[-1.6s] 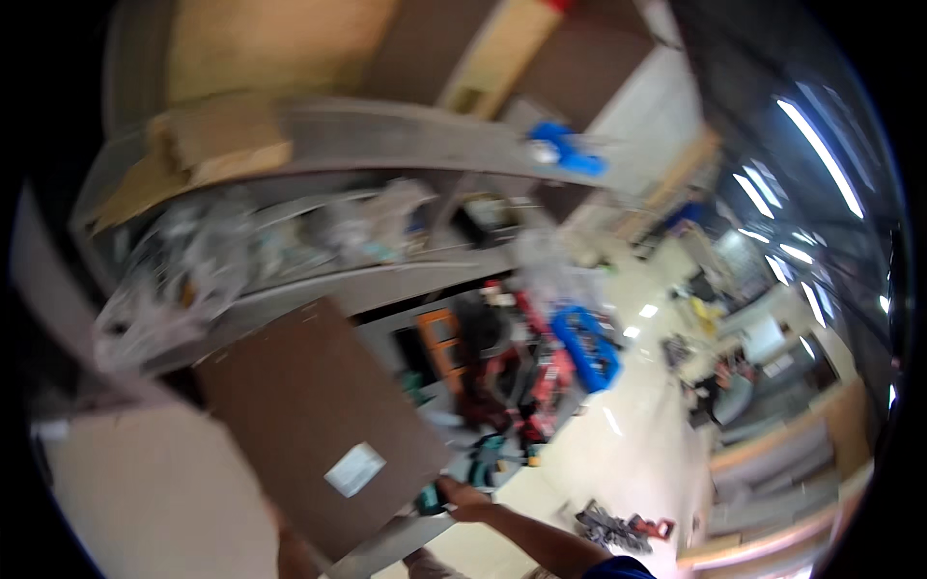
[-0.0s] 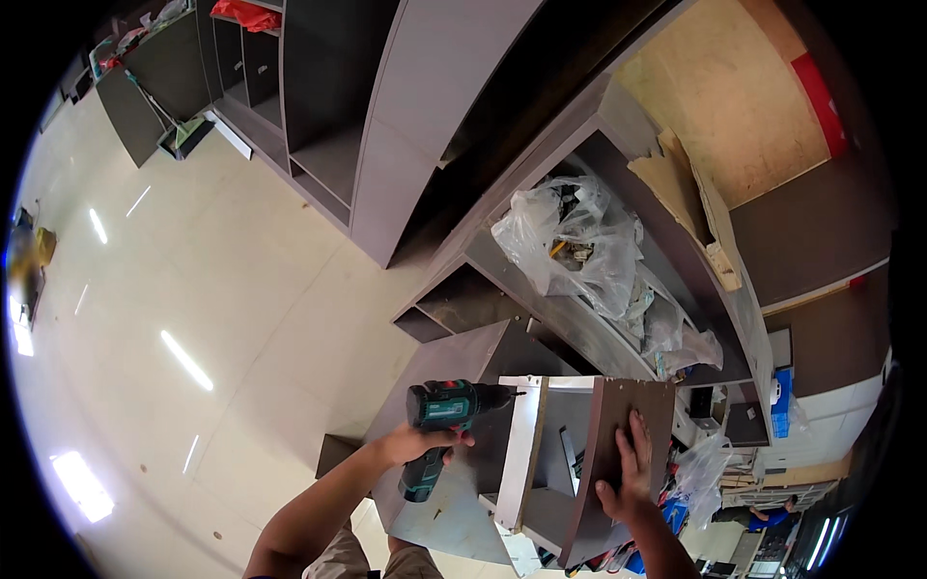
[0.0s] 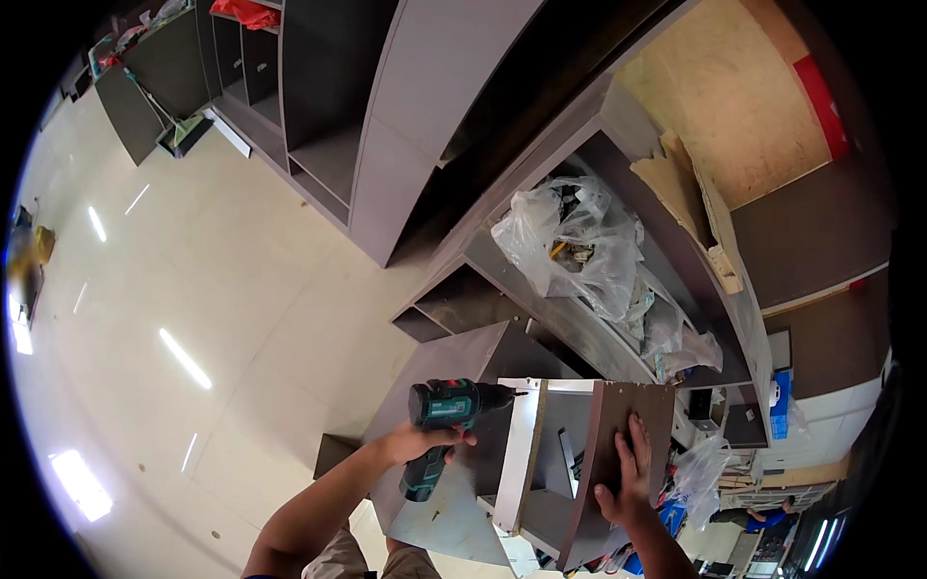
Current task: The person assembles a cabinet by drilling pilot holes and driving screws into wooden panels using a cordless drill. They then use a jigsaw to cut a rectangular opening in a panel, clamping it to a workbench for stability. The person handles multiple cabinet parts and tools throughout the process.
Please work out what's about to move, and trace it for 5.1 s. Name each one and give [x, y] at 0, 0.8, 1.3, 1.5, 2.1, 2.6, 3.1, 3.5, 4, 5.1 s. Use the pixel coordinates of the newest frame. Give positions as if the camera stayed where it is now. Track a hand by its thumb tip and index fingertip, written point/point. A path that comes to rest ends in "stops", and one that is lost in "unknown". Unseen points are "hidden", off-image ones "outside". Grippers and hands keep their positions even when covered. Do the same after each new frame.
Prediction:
teal cordless drill: [442, 413] [446, 398] [445, 399] [447, 395] [459, 378] [463, 370] [463, 373] stops
brown cabinet assembly with white sides: [620, 470] [622, 452] [622, 449] [624, 446] [627, 438] [628, 442] [626, 445] [624, 447] hidden [623, 443]
left hand: [458, 438]/[462, 428] [461, 423]/[470, 411] [457, 424]/[468, 413] [459, 422]/[468, 413] [457, 409]/[473, 398] stops

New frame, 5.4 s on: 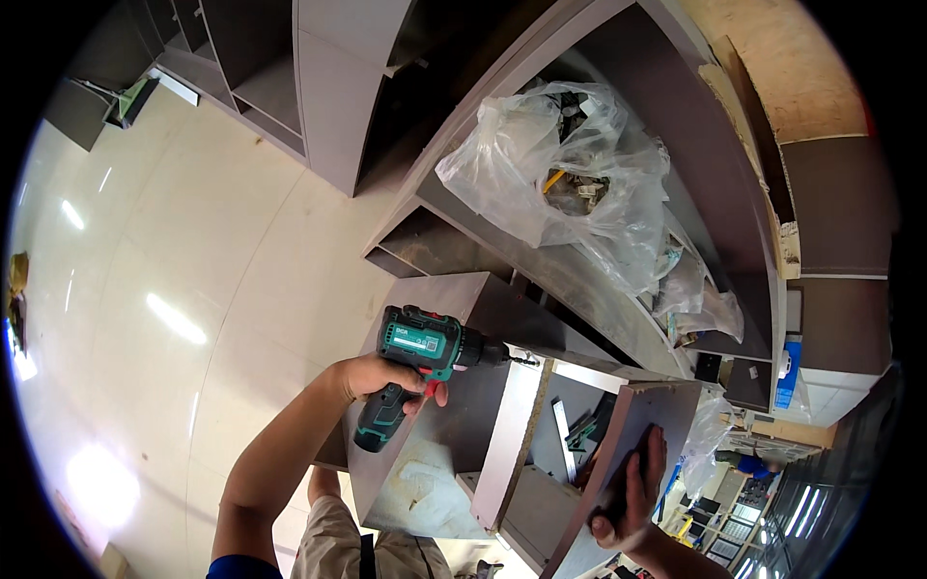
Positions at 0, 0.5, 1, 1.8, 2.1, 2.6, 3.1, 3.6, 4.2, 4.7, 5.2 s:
teal cordless drill: [420, 347] [425, 356] [424, 356] [419, 349] [417, 356] [402, 373] [394, 408] [349, 473] [319, 499] [398, 387] [424, 363]
left hand: [420, 394]/[449, 378] [418, 399]/[443, 383] [419, 397]/[443, 381] [418, 390]/[436, 380] [417, 396]/[436, 384] [411, 418]/[433, 396] [400, 439]/[414, 425] [361, 498]/[380, 483] [336, 523]/[356, 497] [422, 419]/[431, 397] [443, 397]/[463, 374]

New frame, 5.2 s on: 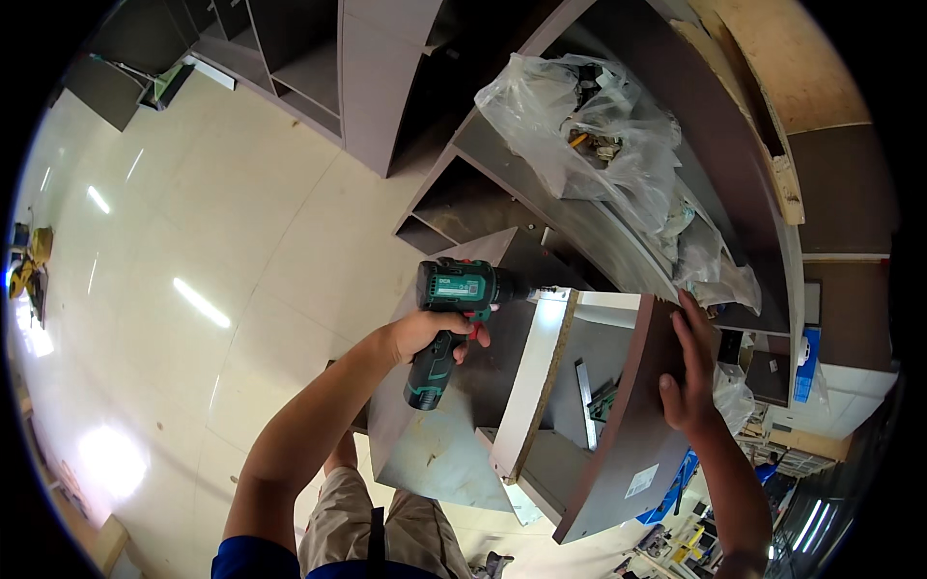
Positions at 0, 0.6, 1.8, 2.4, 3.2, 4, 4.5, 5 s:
teal cordless drill: [455, 295] [459, 262] [447, 265] [426, 310] [363, 419] outside [642, 575] [641, 562]
narrow white wooden panel: [533, 384] [533, 384] [533, 384] [533, 384] [533, 384] [478, 410] [451, 422] [442, 427]
left hand: [472, 326]/[492, 311] [464, 300]/[484, 295] [453, 305]/[478, 294] [439, 341]/[454, 328] [379, 445]/[389, 428] outside [444, 411]/[444, 370] [442, 412]/[437, 381]
right hand: [667, 373]/[677, 310] [668, 387]/[679, 315] [669, 388]/[681, 312] [669, 384]/[681, 311] [664, 375]/[691, 315] outside outside/[646, 559] [609, 569]/[663, 538]

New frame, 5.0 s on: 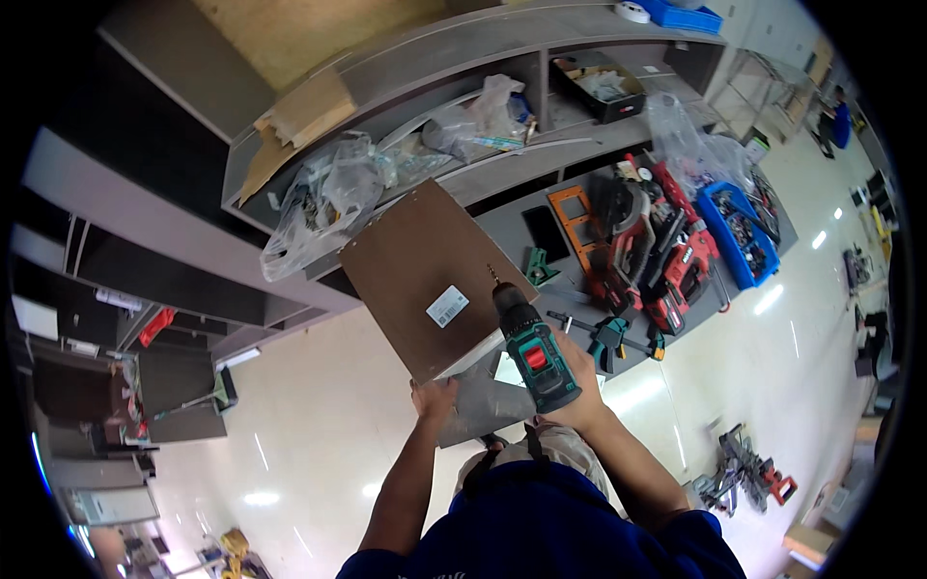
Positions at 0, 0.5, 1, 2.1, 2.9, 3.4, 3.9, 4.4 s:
teal cordless drill: [537, 359] [461, 310] [449, 290] stops
narrow white wooden panel: [440, 388] [370, 400] [353, 434] [477, 447] [457, 453] [463, 431] [477, 424] [453, 426]
left hand: [448, 381]/[431, 368] [357, 435]/[384, 418] [338, 480]/[365, 458] [434, 465]/[458, 467] [410, 461]/[431, 467] [428, 446]/[433, 442] [431, 441]/[428, 436] [399, 452]/[389, 449]
right hand: [525, 387]/[536, 322] [497, 330]/[474, 274] [498, 285]/[457, 244] [544, 405]/[544, 370] [500, 447]/[480, 421] [500, 435]/[489, 408] [514, 430]/[515, 397] [590, 363]/[617, 365]

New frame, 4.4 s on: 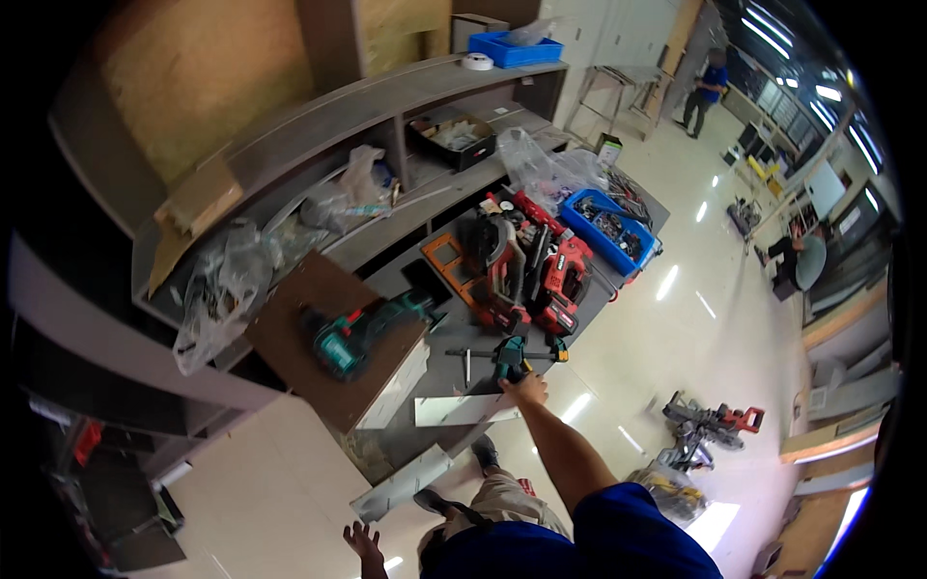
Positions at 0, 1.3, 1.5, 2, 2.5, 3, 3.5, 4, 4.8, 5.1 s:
narrow white wooden panel: [401, 483] [417, 477] [420, 474] [420, 466] [418, 468] [420, 468] [417, 474] stops
teal and black bar clamp: [510, 358] [552, 449] [493, 488] [450, 476] stops
left hand: [359, 521]/[349, 523] [378, 513]/[361, 519] [380, 501]/[380, 504] [385, 497]/[384, 499] [382, 497]/[378, 495] [385, 496]/[380, 493] [384, 500]/[380, 499] stops
right hand: [508, 383]/[535, 377] [567, 469]/[568, 469] [513, 503]/[519, 497] [466, 491]/[470, 487] [460, 485]/[468, 483] [459, 489]/[469, 487] [456, 491]/[468, 489] [462, 484]/[472, 488] [464, 479]/[470, 480] [458, 482]/[463, 480]

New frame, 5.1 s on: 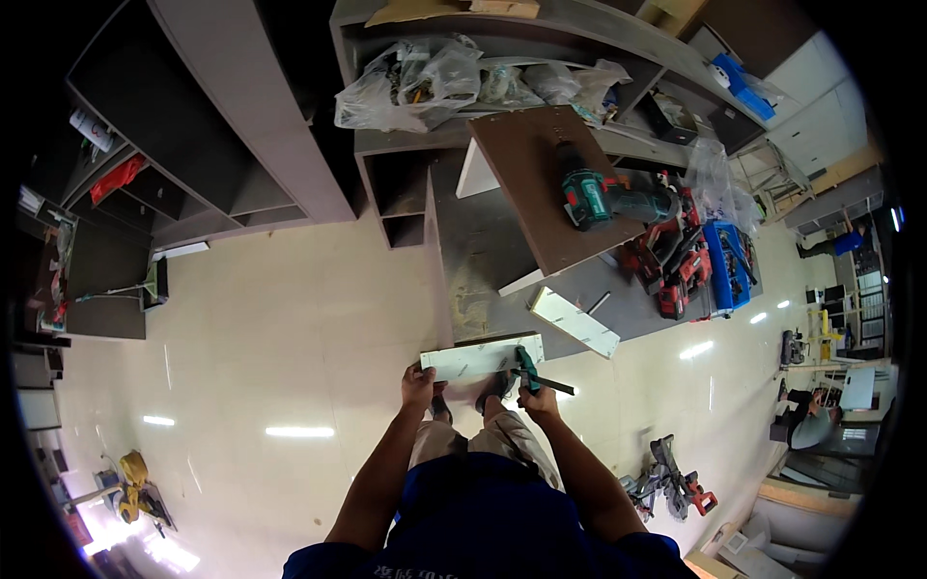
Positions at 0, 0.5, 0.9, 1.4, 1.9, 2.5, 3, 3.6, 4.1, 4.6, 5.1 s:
red and black cordless jigsaw: [685, 279] [685, 279] [685, 279] [685, 279] [685, 279] [685, 279] [686, 279] [776, 333] [484, 546] [417, 473] [445, 435]
left hand: [432, 367]/[426, 368] [414, 368]/[406, 366] [421, 363]/[415, 363] [413, 359]/[407, 359] [380, 353]/[380, 358] [406, 365]/[401, 368] [459, 421]/[450, 423] [499, 492]/[489, 478] [523, 569]/[483, 553] [424, 493]/[428, 478] [472, 489]/[465, 481]
right hand: [521, 386]/[523, 387] [506, 385]/[506, 383] [511, 386]/[514, 393] [502, 381]/[506, 387] [501, 384]/[503, 385] [622, 346]/[620, 341] [685, 287]/[683, 290] [764, 358]/[761, 358] [500, 541]/[489, 523] [453, 534]/[426, 502] [483, 460]/[479, 448]

